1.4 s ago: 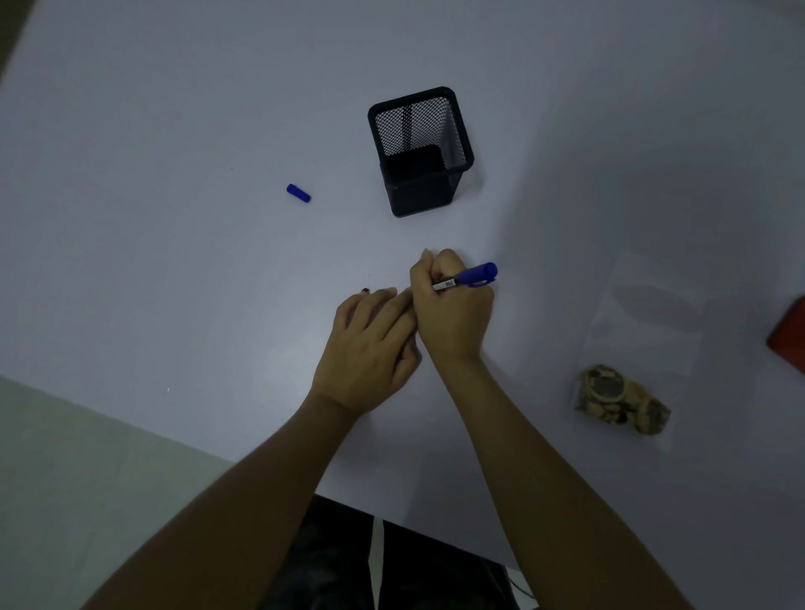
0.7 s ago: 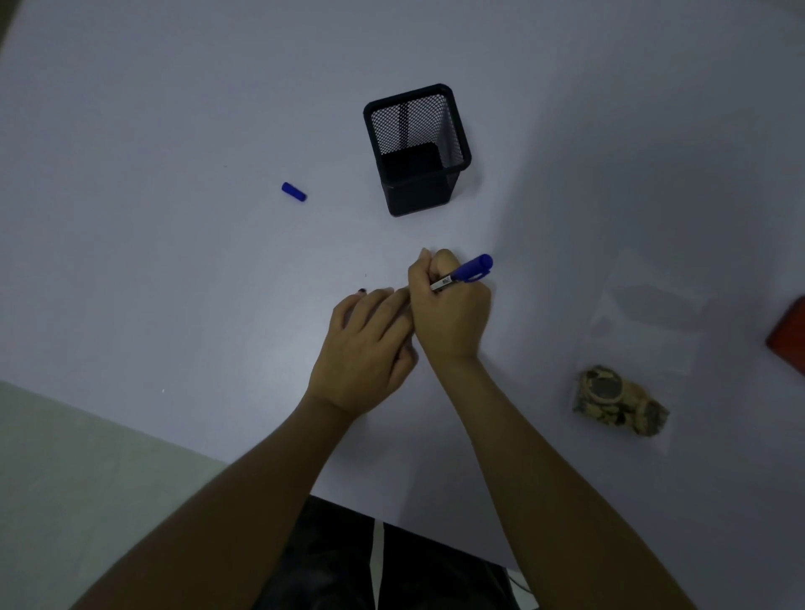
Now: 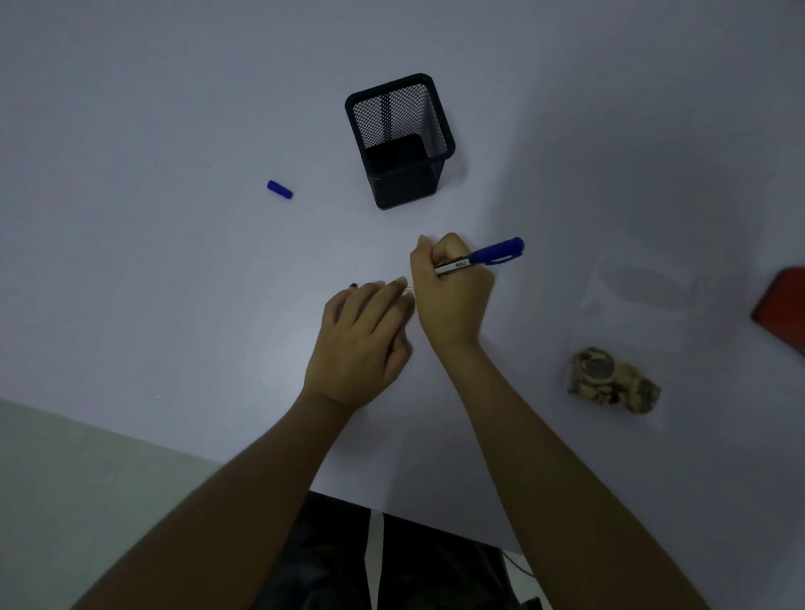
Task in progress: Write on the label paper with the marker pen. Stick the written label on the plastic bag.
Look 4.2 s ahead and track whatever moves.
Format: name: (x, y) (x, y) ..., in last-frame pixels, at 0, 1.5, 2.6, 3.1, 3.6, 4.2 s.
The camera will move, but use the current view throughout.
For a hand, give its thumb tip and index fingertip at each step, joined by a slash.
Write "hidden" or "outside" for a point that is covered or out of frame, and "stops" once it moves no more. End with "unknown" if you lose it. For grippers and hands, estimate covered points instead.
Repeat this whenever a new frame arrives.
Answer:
blue marker pen: (468, 260) (460, 277) (527, 257) (657, 359) (671, 334) (586, 190)
small blue pen cap: (279, 189) (279, 189) (279, 189) (279, 189) (279, 189) (287, 170)
left hand: (401, 328)/(402, 298) (400, 327)/(402, 298) (403, 327)/(405, 296) (403, 312)/(405, 298) (364, 239)/(370, 232) (268, 180)/(285, 167)
right hand: (425, 239)/(427, 264) (431, 253)/(434, 270) (472, 244)/(478, 263) (573, 333)/(584, 363) (580, 297)/(582, 343) (480, 161)/(462, 183)

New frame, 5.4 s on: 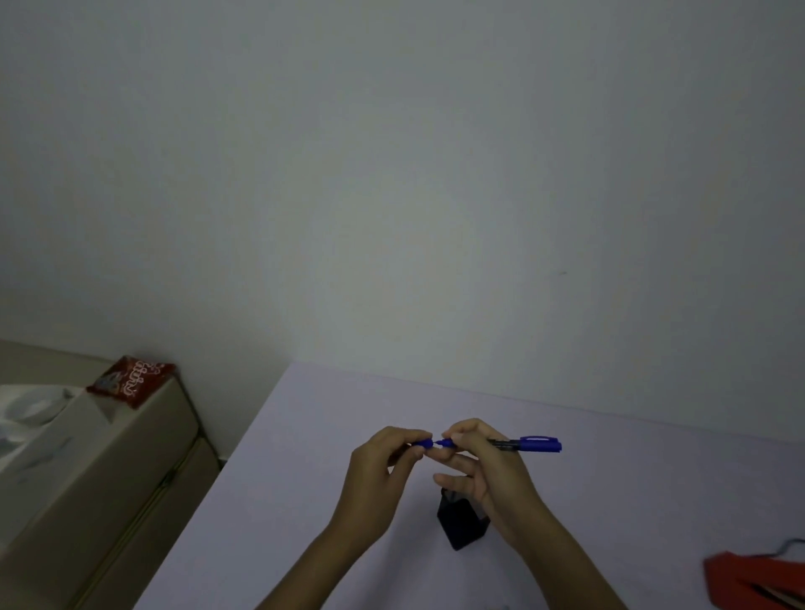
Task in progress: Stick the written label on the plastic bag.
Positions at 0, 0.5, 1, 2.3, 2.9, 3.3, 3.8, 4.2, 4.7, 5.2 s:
blue marker pen: (499, 444) (503, 443) (505, 449) (515, 450) (506, 437) (514, 433) (509, 474) (481, 498) (483, 504) (468, 497)
small blue pen cap: (424, 444) (427, 447) (427, 454) (422, 437) (445, 448) (459, 451) (473, 481) (461, 504) hidden hidden
left hand: (419, 448)/(433, 435) (423, 449)/(437, 438) (421, 456)/(438, 446) (419, 435)/(431, 423) (437, 449)/(447, 447) (449, 456)/(454, 461) (450, 469)/(447, 449) (433, 489)/(430, 492) (428, 497)/(425, 502) (470, 580)/(469, 588)
right hand: (449, 439)/(445, 442) (455, 440)/(447, 444) (462, 443)/(446, 449) (470, 443)/(453, 444) (469, 414)/(459, 443) (475, 409)/(475, 445) (510, 460)/(510, 469) (483, 488)/(486, 492) (495, 489)/(498, 481) (512, 605)/(525, 607)

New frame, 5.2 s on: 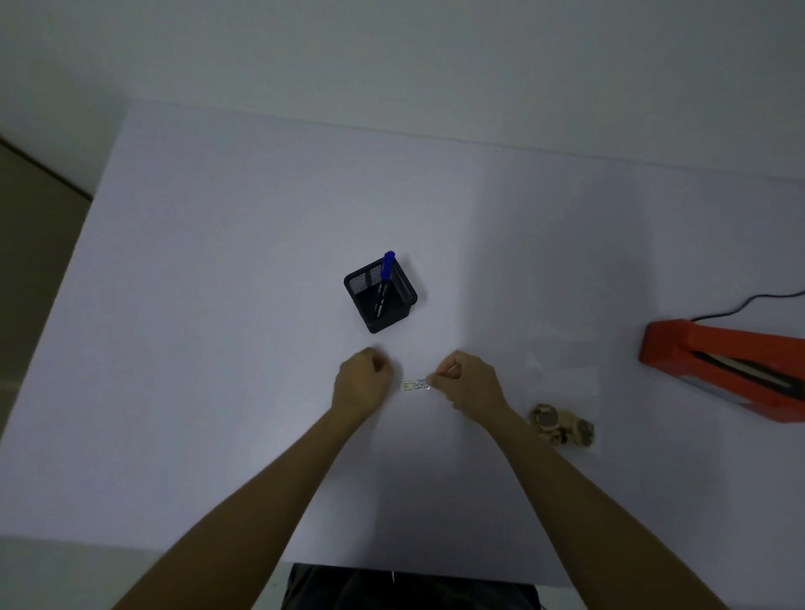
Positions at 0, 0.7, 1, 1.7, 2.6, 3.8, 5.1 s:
small white label: (416, 385) (426, 382) (427, 367) (404, 356) (258, 397) (570, 374) (571, 372)
white label backing paper: hidden hidden hidden hidden (370, 378) (386, 414) (386, 414)
left hand: (383, 362)/(384, 366) (415, 381)/(413, 381) (418, 367)/(419, 367) (399, 368)/(406, 350) (253, 372)/(270, 384) (528, 381)/(547, 351) (551, 362)/(543, 368)
right hand: (427, 379)/(440, 380) (433, 381)/(441, 377) (437, 369)/(435, 368) (409, 350)/(403, 348) (377, 408)/(370, 410) (594, 368)/(558, 364) (566, 373)/(575, 371)

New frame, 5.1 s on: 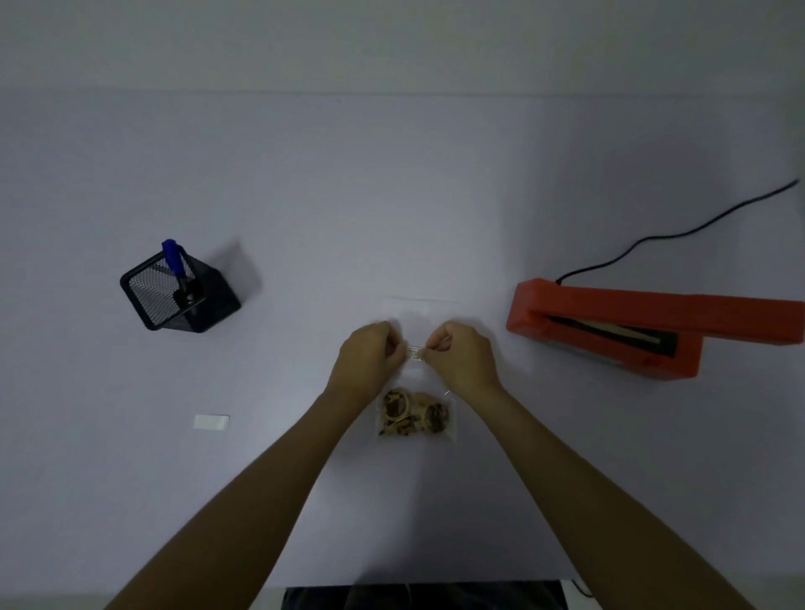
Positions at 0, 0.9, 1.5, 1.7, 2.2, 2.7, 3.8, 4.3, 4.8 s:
small white label: (416, 353) (416, 354) (415, 355) (415, 354) (411, 354) (362, 257) (353, 228) stops
clear plastic bag of dried slices: (418, 384) (418, 384) (418, 384) (418, 384) (413, 382) (363, 282) (353, 254) stops
left hand: (402, 343)/(395, 351) (402, 351)/(394, 347) (398, 340)/(389, 336) (410, 343)/(391, 336) (385, 380)/(392, 348) (336, 287)/(338, 247) (440, 301)/(447, 276) (590, 347)/(571, 286) (606, 346)/(573, 292)
right hand: (422, 353)/(429, 350) (430, 359)/(442, 347) (427, 355)/(445, 348) (424, 362)/(445, 349) (441, 388)/(441, 348) (384, 281)/(392, 253) (569, 405)/(562, 409) (682, 401)/(697, 359) (693, 387)/(704, 338)

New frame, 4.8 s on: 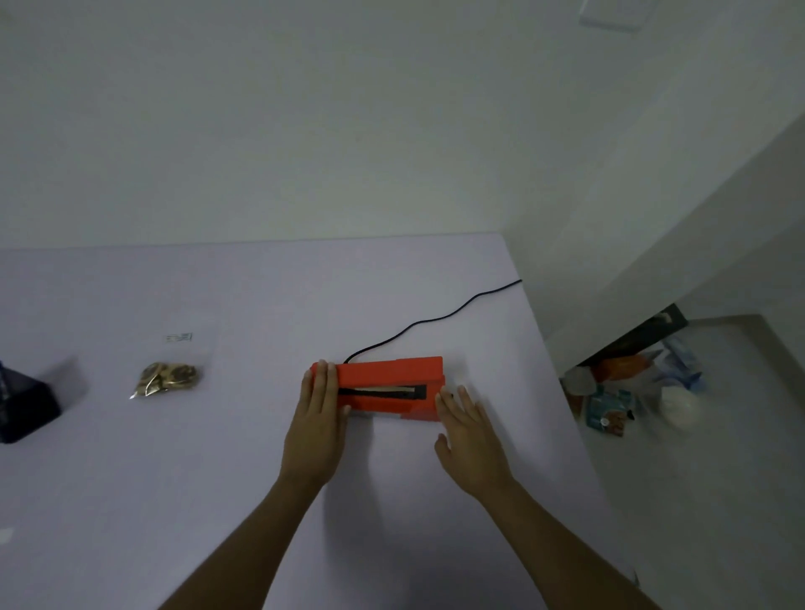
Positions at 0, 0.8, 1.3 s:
red heat sealer: (382, 389) (349, 302) (351, 296)
left hand: (347, 402)/(326, 365) (323, 314)/(302, 281) (324, 310)/(301, 275)
right hand: (439, 432)/(440, 391) (413, 323)/(406, 292) (417, 323)/(412, 282)

